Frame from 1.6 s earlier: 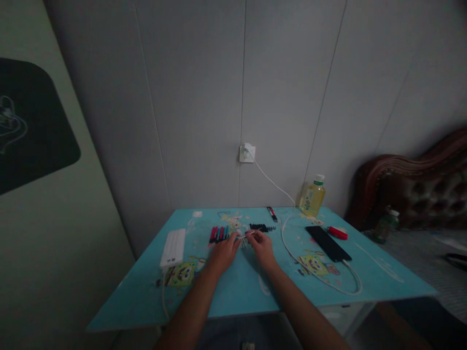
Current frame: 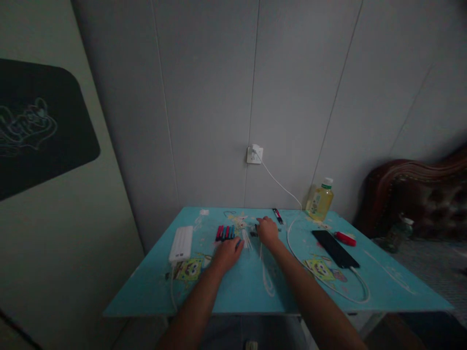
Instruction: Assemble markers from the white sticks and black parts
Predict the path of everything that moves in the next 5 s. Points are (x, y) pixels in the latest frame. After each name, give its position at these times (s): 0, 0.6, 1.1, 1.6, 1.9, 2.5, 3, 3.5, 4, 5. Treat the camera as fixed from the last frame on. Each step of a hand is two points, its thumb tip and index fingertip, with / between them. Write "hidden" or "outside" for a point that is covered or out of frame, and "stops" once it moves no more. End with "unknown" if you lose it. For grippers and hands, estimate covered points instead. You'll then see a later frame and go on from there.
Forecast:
small dark pen tip: hidden (256, 229) (254, 235) (250, 237) (249, 238) (248, 237) hidden hidden hidden hidden
left hand: (243, 242)/(242, 247) (243, 240)/(244, 245) (245, 241)/(249, 237) (245, 242)/(247, 238) (245, 243)/(248, 239) (246, 243)/(248, 239) (246, 243)/(248, 239) (243, 239)/(245, 233) (248, 246)/(250, 243) (249, 248)/(249, 249)
right hand: (261, 226)/(259, 223) (258, 224)/(257, 224) (255, 236)/(254, 235) (252, 237)/(250, 237) (251, 237)/(249, 238) (250, 240)/(249, 240) (250, 241)/(246, 238) (263, 234)/(260, 231) (261, 241)/(261, 234) (266, 243)/(263, 237)

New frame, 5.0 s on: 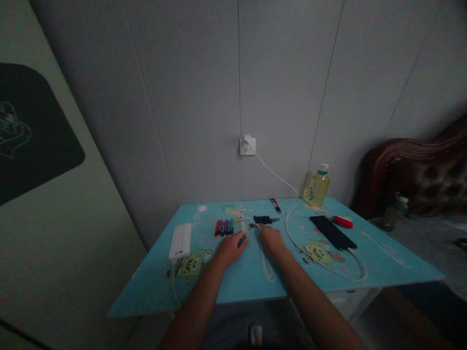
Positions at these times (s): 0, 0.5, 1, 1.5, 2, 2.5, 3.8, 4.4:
white refill stick: (262, 250) (262, 250) (252, 233) (248, 227) (249, 225) (245, 232) stops
left hand: (248, 239)/(248, 240) (249, 240)/(248, 240) (254, 245)/(252, 244) (242, 233)/(243, 234) (241, 231)/(241, 235) (245, 236)/(243, 237) stops
right hand: (265, 233)/(262, 227) (260, 234)/(259, 234) (254, 223)/(250, 219) (256, 219)/(255, 220) (259, 219)/(258, 221) (249, 232)/(249, 232) (251, 235)/(250, 237) (249, 231)/(249, 237)

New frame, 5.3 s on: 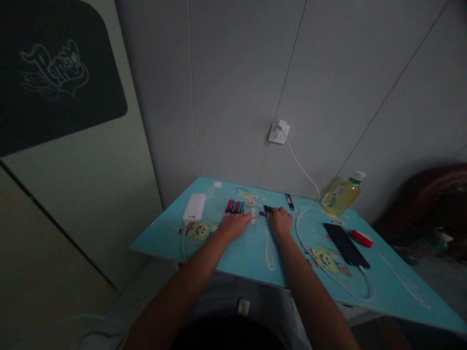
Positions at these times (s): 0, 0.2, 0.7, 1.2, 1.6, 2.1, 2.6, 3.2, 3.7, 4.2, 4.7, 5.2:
black pen grip section: hidden hidden (271, 207) (280, 206) (276, 205) (273, 206) (268, 209) (264, 212) (262, 218) (261, 217) (261, 228) (261, 230)
left hand: (250, 220)/(250, 221) (251, 219)/(250, 221) (251, 219)/(252, 220) (252, 219)/(252, 220) (251, 219)/(252, 218) (252, 219)/(253, 219) (252, 217)/(252, 217) (251, 217)/(253, 218) (253, 224)/(252, 223) (255, 226)/(254, 223) (256, 232)/(254, 231) (258, 235)/(255, 233)
right hand: (272, 213)/(274, 212) (271, 213)/(271, 212) (275, 209)/(273, 210) (280, 208)/(280, 207) (275, 210)/(275, 205) (271, 211)/(271, 206) (266, 213)/(268, 213) (261, 215)/(264, 216) (255, 220)/(256, 219) (266, 220)/(260, 218) (264, 226)/(263, 232) (265, 222)/(266, 233)

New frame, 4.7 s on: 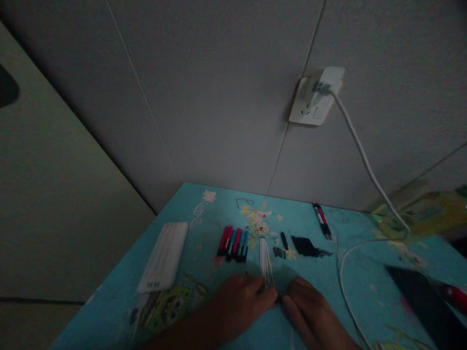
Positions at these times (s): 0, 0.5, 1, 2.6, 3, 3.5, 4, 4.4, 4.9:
blue pen barrel with black end: hidden hidden hidden (276, 302) (269, 276) (266, 275) (271, 275) (269, 289) (271, 296)
black pen grip section: (279, 299) (280, 311) (279, 309) (289, 306) (291, 288) (288, 289) (289, 289) (287, 291) (287, 299)
left hand: (270, 305)/(265, 300) (274, 318)/(267, 312) (270, 308)/(272, 306) unknown
right hand: (285, 301)/(283, 311) (287, 304)/(290, 320) (281, 313)/(285, 320) (286, 311)/(297, 316) (295, 293)/(298, 301) (293, 293)/(296, 305) (289, 295)/(286, 299) (295, 292)/(296, 304) (288, 310)/(281, 297)

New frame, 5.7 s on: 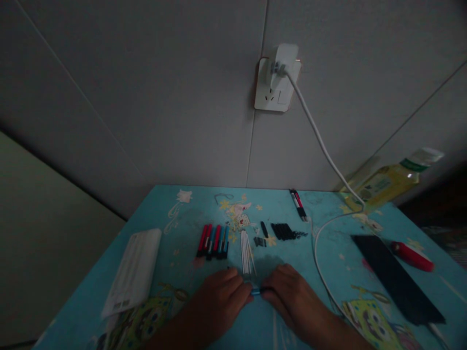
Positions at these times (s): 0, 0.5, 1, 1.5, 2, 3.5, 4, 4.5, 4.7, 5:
blue pen barrel with black end: (253, 292) (254, 286) (247, 272) (226, 258) (223, 275) (295, 259) (274, 231) (261, 214) stops
white refill stick: hidden hidden (262, 271) (271, 254) (268, 253) (272, 255) stops
black pen grip section: (265, 290) (268, 287) hidden hidden hidden (294, 267) stops
left hand: (248, 295)/(249, 294) (248, 293)/(248, 292) (242, 278)/(246, 274) (227, 263)/(230, 251) (221, 276)/(224, 270) (247, 273)/(251, 271) (242, 270)/(247, 264) (232, 222)/(236, 220) (234, 219)/(239, 216) (237, 219)/(241, 217)
right hand: (265, 295)/(265, 295) (264, 297)/(262, 285) (277, 275)/(274, 277) (284, 263)/(284, 268) (281, 267)/(277, 262) (306, 257)/(299, 248) (274, 222)/(265, 221) (259, 221)/(258, 220) stops

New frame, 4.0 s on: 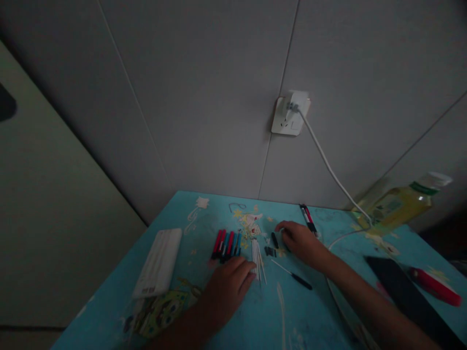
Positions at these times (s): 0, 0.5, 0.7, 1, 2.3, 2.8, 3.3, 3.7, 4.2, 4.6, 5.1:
blue pen barrel with black end: (284, 242) (272, 226) (270, 228) (268, 225) hidden (269, 265) (278, 269) (277, 274) (273, 270) (256, 280) hidden
black pen grip section: (301, 281) (301, 281) (301, 281) (301, 281) (301, 281) (301, 281) (301, 281) (301, 281) (301, 281) (301, 281) (289, 268)
left hand: (253, 275)/(258, 270) (245, 230)/(248, 228) (247, 228)/(251, 225) (249, 228)/(252, 227) (258, 274)/(262, 270) (256, 270)/(260, 263) (264, 280)/(267, 274) (264, 280)/(267, 271) (260, 274)/(262, 269) (264, 284)/(264, 271) (250, 274)/(255, 264)
right hand: (284, 233)/(276, 231) (270, 232)/(268, 231) (270, 233)/(268, 231) (269, 232)/(267, 228) (271, 266)/(266, 255) (281, 274)/(275, 253) (295, 277)/(295, 261) (294, 278)/(291, 261) (284, 266)/(282, 254) (275, 278)/(264, 273) (288, 272)/(286, 268)

